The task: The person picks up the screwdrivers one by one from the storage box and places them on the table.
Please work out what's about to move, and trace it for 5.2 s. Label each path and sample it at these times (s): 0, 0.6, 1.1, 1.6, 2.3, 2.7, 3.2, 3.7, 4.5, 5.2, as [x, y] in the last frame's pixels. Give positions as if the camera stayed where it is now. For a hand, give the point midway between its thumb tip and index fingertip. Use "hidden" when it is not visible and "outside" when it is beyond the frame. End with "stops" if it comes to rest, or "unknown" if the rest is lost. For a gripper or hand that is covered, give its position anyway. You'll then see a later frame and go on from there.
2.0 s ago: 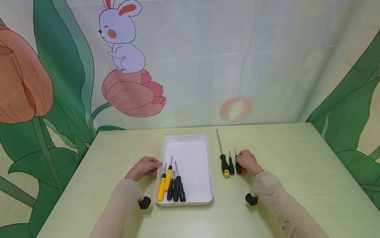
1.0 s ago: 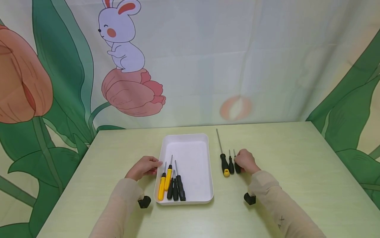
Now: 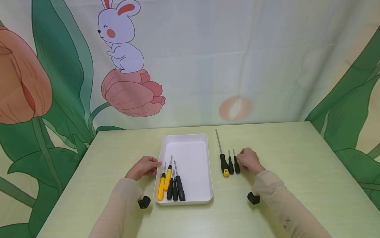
right hand: [230, 153] [223, 149] [213, 151] [203, 155] [192, 163] [188, 167] [183, 172] [178, 175] stops

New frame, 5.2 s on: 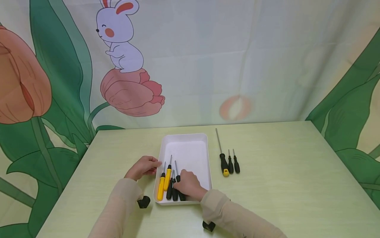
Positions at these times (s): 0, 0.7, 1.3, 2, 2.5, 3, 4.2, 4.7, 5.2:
large all-black screwdriver: [179, 181] [181, 181] [184, 178] [194, 168] [201, 160] [209, 156] [231, 155] [238, 157] [243, 158]
right hand: [176, 176] [177, 174] [180, 169] [189, 159] [195, 153] [202, 149] [222, 148] [229, 150] [233, 152]

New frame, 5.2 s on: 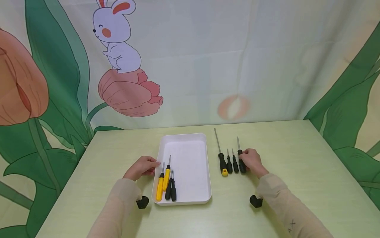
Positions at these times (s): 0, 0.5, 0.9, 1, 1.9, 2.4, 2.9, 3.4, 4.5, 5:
right hand: [232, 152] [232, 153] [233, 154] [233, 154] [233, 153] [233, 146] [223, 144] [211, 148] [189, 161] [182, 170]

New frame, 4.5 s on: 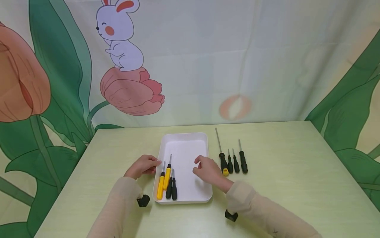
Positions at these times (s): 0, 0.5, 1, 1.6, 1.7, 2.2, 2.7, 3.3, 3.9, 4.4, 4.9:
small black screwdriver: [174, 188] [174, 188] [174, 188] [174, 188] [174, 188] [175, 188] [176, 188] [176, 188] [177, 187] [179, 184] [183, 180]
right hand: [190, 161] [183, 169] [178, 175] [173, 177] [172, 177] [172, 175] [172, 176] [172, 176] [173, 175] [175, 170] [179, 167]

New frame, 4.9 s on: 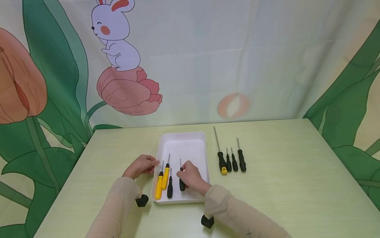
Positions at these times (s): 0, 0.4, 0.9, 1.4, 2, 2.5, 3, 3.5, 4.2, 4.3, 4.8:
small black screwdriver: [182, 179] [187, 174] [194, 167] [205, 159] [221, 154] [231, 151] [241, 150] [248, 154] [250, 158] stops
right hand: [178, 166] [182, 162] [189, 156] [199, 149] [213, 144] [222, 143] [231, 143] [237, 145] [238, 149] stops

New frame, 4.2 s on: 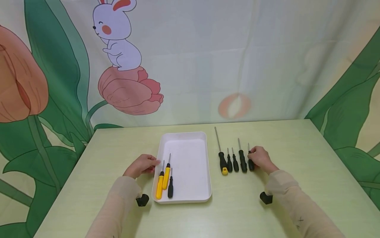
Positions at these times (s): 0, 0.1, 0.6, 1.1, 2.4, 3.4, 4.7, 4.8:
right hand: [239, 151] [239, 151] [238, 152] [238, 152] [234, 143] [209, 149] [179, 168] [178, 169]

